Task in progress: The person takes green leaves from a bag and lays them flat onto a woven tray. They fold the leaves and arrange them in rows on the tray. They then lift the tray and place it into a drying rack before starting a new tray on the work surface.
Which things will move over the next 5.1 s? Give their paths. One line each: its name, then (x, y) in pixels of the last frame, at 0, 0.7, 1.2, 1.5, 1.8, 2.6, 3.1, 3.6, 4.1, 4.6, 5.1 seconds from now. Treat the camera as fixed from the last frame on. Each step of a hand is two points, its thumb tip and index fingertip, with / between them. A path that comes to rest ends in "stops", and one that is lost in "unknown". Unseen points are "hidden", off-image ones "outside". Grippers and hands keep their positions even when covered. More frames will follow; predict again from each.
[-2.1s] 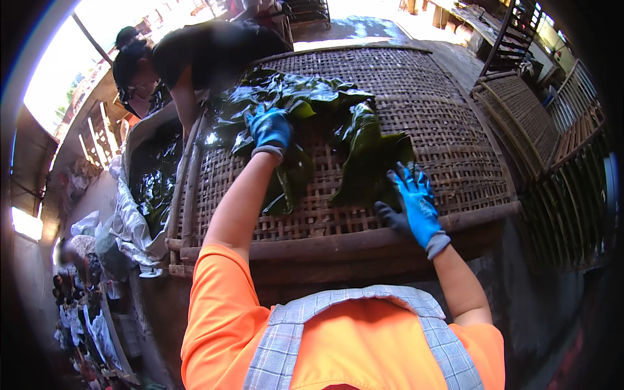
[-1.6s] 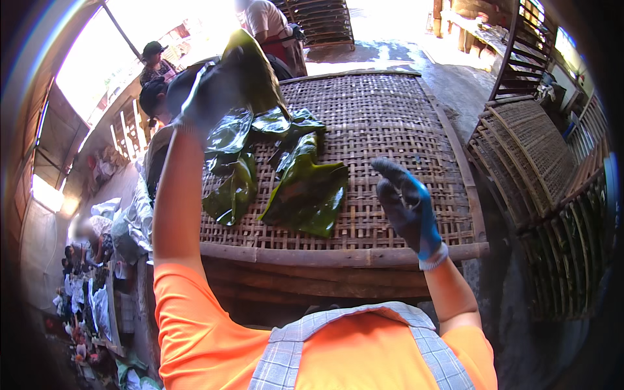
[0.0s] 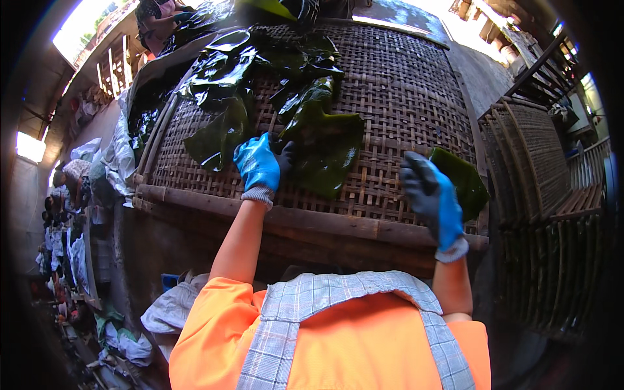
green leaf: (322, 148) (399, 177) (451, 120) (441, 125) stops
green leaf: (307, 97) (307, 97) (307, 97) (307, 97) (315, 100) (296, 140) (370, 159) (366, 185) stops
green leaf: (219, 136) (219, 136) (219, 136) (219, 136) (219, 136) (219, 136) (219, 136) (228, 126) (221, 130) (274, 152) (324, 135)
left hand: (288, 145)/(268, 135) (347, 164)/(361, 147) (434, 113)/(432, 116) (407, 115)/(391, 88) (307, 108)/(293, 104) (290, 152)/(311, 134) (327, 139)/(333, 142) (254, 135)/(222, 116) (261, 112)/(248, 108) (244, 121)/(264, 109) (294, 92)/(304, 73)
right hand: (409, 176)/(403, 158) (422, 161)/(409, 150) (471, 124)/(466, 118) (489, 140)/(492, 133) (434, 115)/(428, 104) (306, 151)/(317, 120) (399, 166)/(406, 142) (452, 188)/(461, 169) (352, 165)/(356, 147) (327, 128)/(340, 83) (381, 138)/(378, 105)

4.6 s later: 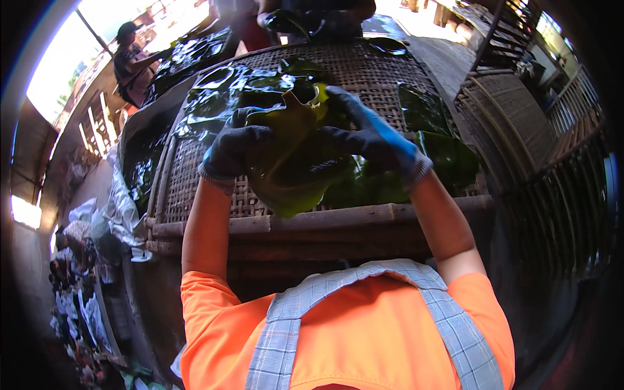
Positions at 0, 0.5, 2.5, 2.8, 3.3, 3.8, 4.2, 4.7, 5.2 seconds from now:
green leaf: (291, 156) (326, 137) (270, 189) stops
green leaf: hidden hidden (271, 90) (261, 95) (241, 58) (329, 77) (342, 93) (388, 94) (370, 123)
left hand: (260, 136)/(274, 122) (291, 108)/(297, 90) (210, 183)/(210, 176) (214, 183)/(212, 177) (214, 124)/(204, 110) (266, 95)/(257, 92) (326, 88)/(339, 86) (368, 88)/(376, 87) (346, 110)/(331, 99)
right hand: (328, 129)/(328, 92) (373, 128)/(363, 103) (273, 72)/(299, 59) (265, 96)/(273, 88) (281, 52)/(274, 51) (335, 44)/(324, 47) (371, 55)/(364, 51) (398, 92)/(386, 86) (382, 110)/(394, 109)

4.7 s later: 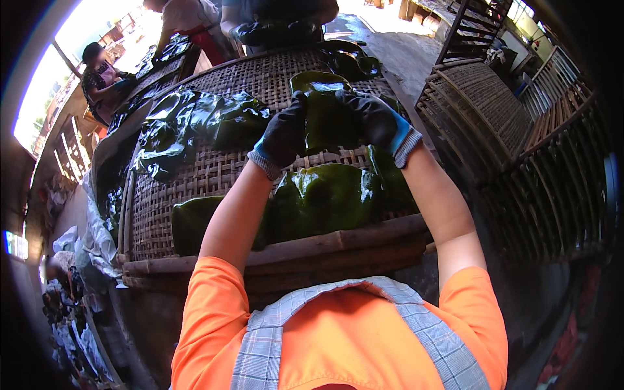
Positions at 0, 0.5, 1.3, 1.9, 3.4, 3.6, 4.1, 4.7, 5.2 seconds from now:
green leaf: (327, 112) (317, 140) (339, 132) stops
green leaf: hidden hidden (157, 153) (119, 190) (157, 232) stops
green leaf: hidden hidden (118, 176) hidden (123, 167) (93, 184) (104, 228) (107, 242) (137, 233)
left hand: (308, 105)/(319, 101) (291, 129)/(275, 118) (142, 197)/(148, 187) (127, 199)/(131, 189) (142, 218)/(143, 211) (118, 211)/(121, 201) (108, 234)/(110, 217) (115, 246)/(107, 236) (136, 238)/(118, 235)
right hand: (341, 106)/(328, 100) (330, 124)/(345, 120) (172, 151)/(171, 144) (131, 182)/(132, 179) (135, 164)/(135, 164) (103, 165)/(105, 167) (109, 197)/(113, 188) (117, 217)/(110, 215) (130, 210)/(125, 207)

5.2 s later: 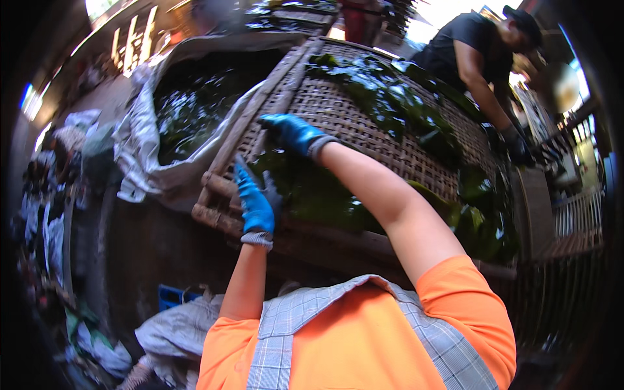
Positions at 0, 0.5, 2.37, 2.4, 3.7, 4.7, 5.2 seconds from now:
green leaf: (439, 141) (435, 133) (429, 173) (429, 172) (424, 170) stops
green leaf: hidden (388, 107) (388, 107) (388, 107) (371, 102) (401, 108) (447, 104)
left hand: (265, 172)/(238, 153) (271, 173)/(243, 146) (415, 153)/(410, 163) (413, 152)/(408, 163) (359, 139)/(355, 136) (372, 106)/(389, 104) (412, 109)/(390, 93)
right hand: (265, 132)/(257, 125) (430, 147)/(441, 128) (448, 171)/(447, 173) (449, 169)/(448, 170) (372, 110)/(379, 106) (409, 107)/(404, 100) (450, 87)/(440, 73)

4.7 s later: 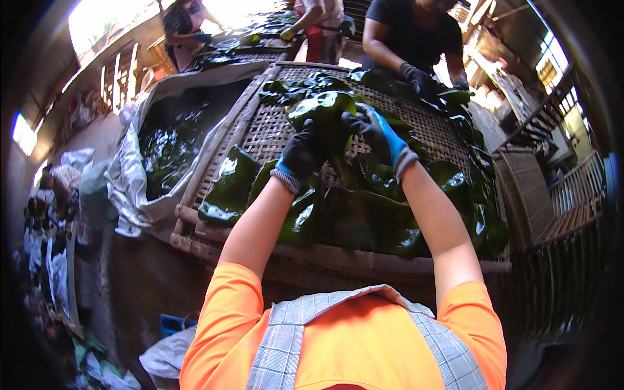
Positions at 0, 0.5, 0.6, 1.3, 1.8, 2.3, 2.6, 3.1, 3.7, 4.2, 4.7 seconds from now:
green leaf: (325, 119) (367, 102) (370, 100) (276, 98) (268, 97) (272, 133) stops
green leaf: hidden hidden hidden hidden hidden (337, 153) (338, 155) (328, 152) (364, 113) (355, 116) (312, 138)
left hand: (314, 122)/(333, 116) (351, 116)/(334, 105) (346, 108)/(316, 96) (277, 107)/(284, 93) (273, 97)/(280, 90) (249, 130)/(245, 126) (277, 127)/(271, 116) (315, 149)/(309, 137) (339, 160)/(341, 137) (330, 134)/(361, 137) (296, 133)/(312, 135)
right hand: (346, 115)/(343, 109) (388, 84)/(374, 73) (383, 81)/(368, 69) (317, 109)/(308, 110) (284, 98)/(278, 89) (304, 111)/(309, 111) (341, 163)/(357, 144) (335, 162)/(341, 152) (368, 108)/(368, 101) (359, 148)/(352, 133) (357, 140)/(361, 124)

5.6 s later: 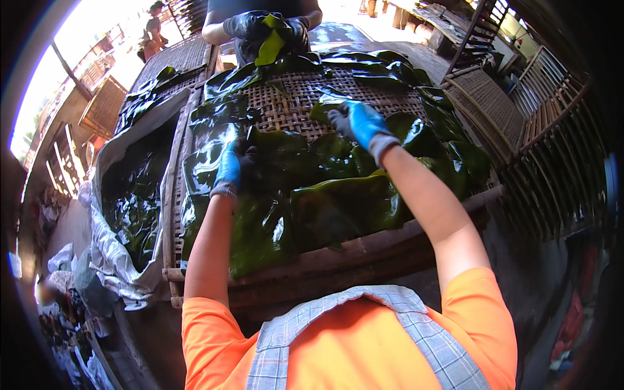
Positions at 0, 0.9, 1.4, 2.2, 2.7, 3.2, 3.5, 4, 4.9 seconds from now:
green leaf: (331, 109) (328, 108) (375, 106) (433, 93) (393, 101) (397, 105) stops
green leaf: hidden hidden hidden hidden (323, 124) (326, 125) (348, 81) (348, 102) (291, 165)
left hand: (252, 149)/(249, 136) (333, 142)/(320, 134) (374, 112)/(344, 85) (415, 114)/(400, 79) (368, 95)/(360, 94) (316, 119)/(300, 110) (334, 91)/(329, 77) (363, 137)/(352, 108) (285, 196)/(286, 161)
right hand: (328, 112)/(333, 117) (316, 103)/(317, 97) (363, 84)/(359, 98) (427, 97)/(408, 96) (408, 103)/(409, 101) (383, 102)/(383, 101) (404, 93)/(396, 91) (386, 128)/(374, 106) (328, 183)/(323, 180)

